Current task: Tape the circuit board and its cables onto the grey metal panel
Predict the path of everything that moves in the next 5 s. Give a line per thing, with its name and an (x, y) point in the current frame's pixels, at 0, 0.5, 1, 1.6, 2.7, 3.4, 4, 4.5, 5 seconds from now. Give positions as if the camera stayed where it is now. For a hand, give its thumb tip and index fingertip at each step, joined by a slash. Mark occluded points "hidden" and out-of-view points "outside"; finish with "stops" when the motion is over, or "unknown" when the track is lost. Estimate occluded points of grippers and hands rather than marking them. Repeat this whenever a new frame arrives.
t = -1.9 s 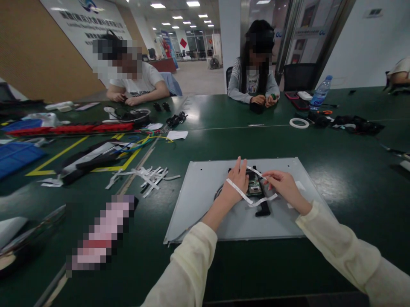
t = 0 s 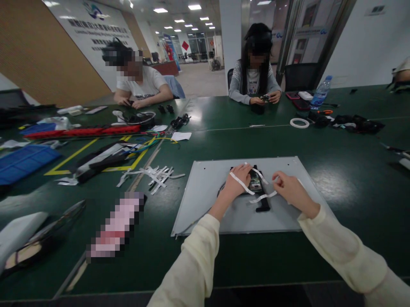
white tape strip: (242, 183) (237, 206) (246, 218) (248, 228) (251, 216) (248, 219) (242, 223) (246, 217) (238, 181)
left hand: (248, 175)/(252, 167) (251, 189)/(255, 187) (254, 202)/(251, 199) (266, 205)/(265, 194) (257, 198)/(258, 190) (249, 202)/(248, 195) (248, 202)/(249, 202) (245, 200)/(245, 199) (221, 198)/(222, 188)
right hand: (275, 184)/(272, 182) (271, 193)/(267, 192) (270, 197)/(270, 197) (275, 194)/(271, 194) (275, 194)/(273, 190) (288, 193)/(286, 187) (264, 242)/(253, 241) (270, 230)/(264, 231) (250, 192)/(247, 189)

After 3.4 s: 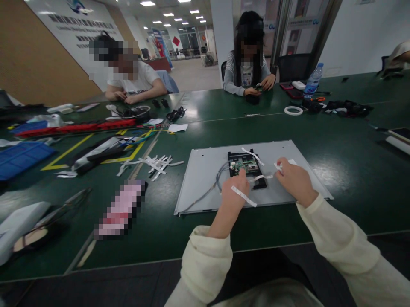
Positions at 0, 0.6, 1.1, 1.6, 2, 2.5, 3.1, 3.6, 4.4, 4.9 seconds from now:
white tape strip: (244, 196) (236, 202) (239, 195) (230, 164) (216, 174) (216, 175) (221, 178) (224, 170) (219, 162) (219, 163)
left hand: (244, 180)/(243, 175) (243, 180)/(244, 180) (240, 178)/(240, 178) (217, 179)/(218, 170) (215, 179)/(218, 169) (217, 179)/(224, 169) (221, 177)/(223, 168) (218, 161)/(220, 157) (217, 162)/(218, 154) (220, 163)/(217, 154)
right hand: (280, 170)/(279, 165) (258, 210)/(247, 209) (263, 198)/(257, 198) (244, 167)/(241, 165) (228, 176)/(227, 176) (226, 180)/(225, 179) (220, 198)/(223, 189) (219, 200)/(215, 188) (219, 210)/(211, 190) (219, 210)/(211, 190)

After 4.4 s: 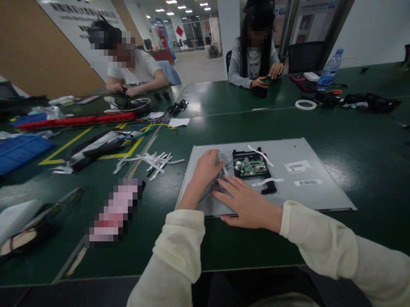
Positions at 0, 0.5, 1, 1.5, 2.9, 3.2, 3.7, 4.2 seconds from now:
grey metal panel: (257, 174) (257, 174) (257, 174) (257, 174) (336, 168) (345, 168) (345, 167) (354, 165)
white tape strip: (225, 170) (225, 171) (225, 174) (224, 176) (298, 139) stops
left hand: (221, 161)/(221, 153) (223, 163)/(221, 152) (225, 167)/(220, 152) (226, 168)/(220, 152) (226, 153)/(219, 143) (233, 161)/(228, 150) (236, 171)/(236, 157) (236, 173)/(236, 158)
right hand: (223, 219)/(214, 194) (223, 219)/(214, 194) (223, 219)/(215, 196) (223, 220)/(214, 196) (267, 150)/(269, 142) (274, 148)/(275, 138) (279, 150)/(278, 142) (293, 142)/(295, 136)

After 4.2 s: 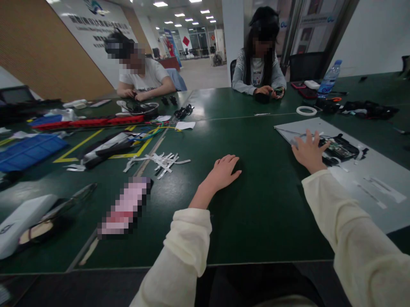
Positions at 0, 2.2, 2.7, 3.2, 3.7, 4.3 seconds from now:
circuit board in black bracket with cables: (338, 149) (340, 141) (340, 123) (262, 156) (257, 163) (256, 160)
white tape strip: (354, 146) hidden (363, 121) (274, 139) (267, 145) (269, 145)
white tape strip: hidden hidden hidden (276, 175) (269, 181) (267, 180)
white tape strip: (297, 137) (297, 137) (328, 97) (235, 154) (228, 160) (225, 154)
left hand: (240, 172)/(240, 158) (240, 172)/(239, 158) (240, 171)/(239, 158) (224, 147)/(223, 144) (231, 158)/(232, 158) (229, 152)/(230, 151)
right hand: (295, 145)/(296, 139) (352, 145)/(353, 143) (354, 132)/(355, 137) (270, 153)/(272, 150) (266, 158)/(266, 154) (267, 158)/(269, 153)

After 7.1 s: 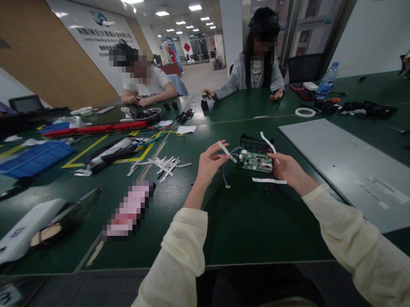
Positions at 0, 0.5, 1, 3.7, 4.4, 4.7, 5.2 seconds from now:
grey metal panel: (350, 164) (350, 164) (350, 164) (349, 165) (305, 180) (287, 180) (271, 182)
circuit board in black bracket with cables: (257, 161) (258, 160) (258, 162) (246, 175) stops
white tape strip: (268, 142) (269, 142) (269, 142) (255, 155) (252, 152) (252, 152) (256, 156)
white tape strip: (269, 181) (271, 180) (272, 181) (268, 188) (264, 187) (264, 188) (266, 192)
white tape strip: (227, 152) (227, 155) (227, 157) (219, 185) (213, 184) (213, 184) (217, 185)
left hand: (231, 158)/(228, 145) (232, 164)/(234, 161) (229, 164)/(233, 160) (228, 167)/(231, 161) (223, 164)/(226, 158) (224, 163)/(228, 157) (226, 164)/(232, 158)
right hand: (268, 156)/(269, 152) (270, 156)/(269, 151) (269, 156)/(268, 152) (304, 153)/(312, 149) (269, 185)/(265, 169) (269, 211)/(256, 196) (264, 220)/(247, 200)

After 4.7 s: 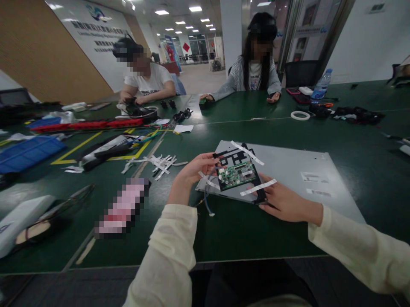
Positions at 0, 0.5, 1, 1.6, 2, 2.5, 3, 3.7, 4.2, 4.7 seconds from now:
grey metal panel: (279, 179) (264, 180) (255, 179) stops
circuit board in black bracket with cables: (237, 175) (239, 176) (241, 176) (249, 172) stops
white tape strip: (247, 152) (251, 155) (253, 158) (264, 160) (262, 161) stops
white tape strip: (209, 182) (212, 183) (215, 182) (227, 176) (219, 170) stops
left hand: (220, 162)/(224, 157) (222, 163)/(228, 157) (226, 164)/(230, 158) (242, 162)/(242, 160) (237, 158)/(232, 154) (255, 180)/(252, 162) (255, 177)/(251, 160) (253, 162)/(256, 158) stops
right hand: (263, 209)/(250, 195) (257, 218)/(241, 199) (289, 173)/(284, 161) (284, 171)/(281, 159) (284, 172)/(280, 159) (284, 172)/(280, 159) (283, 172)/(280, 159) (280, 174)/(272, 161) (270, 186)/(261, 168) (271, 189)/(263, 171)

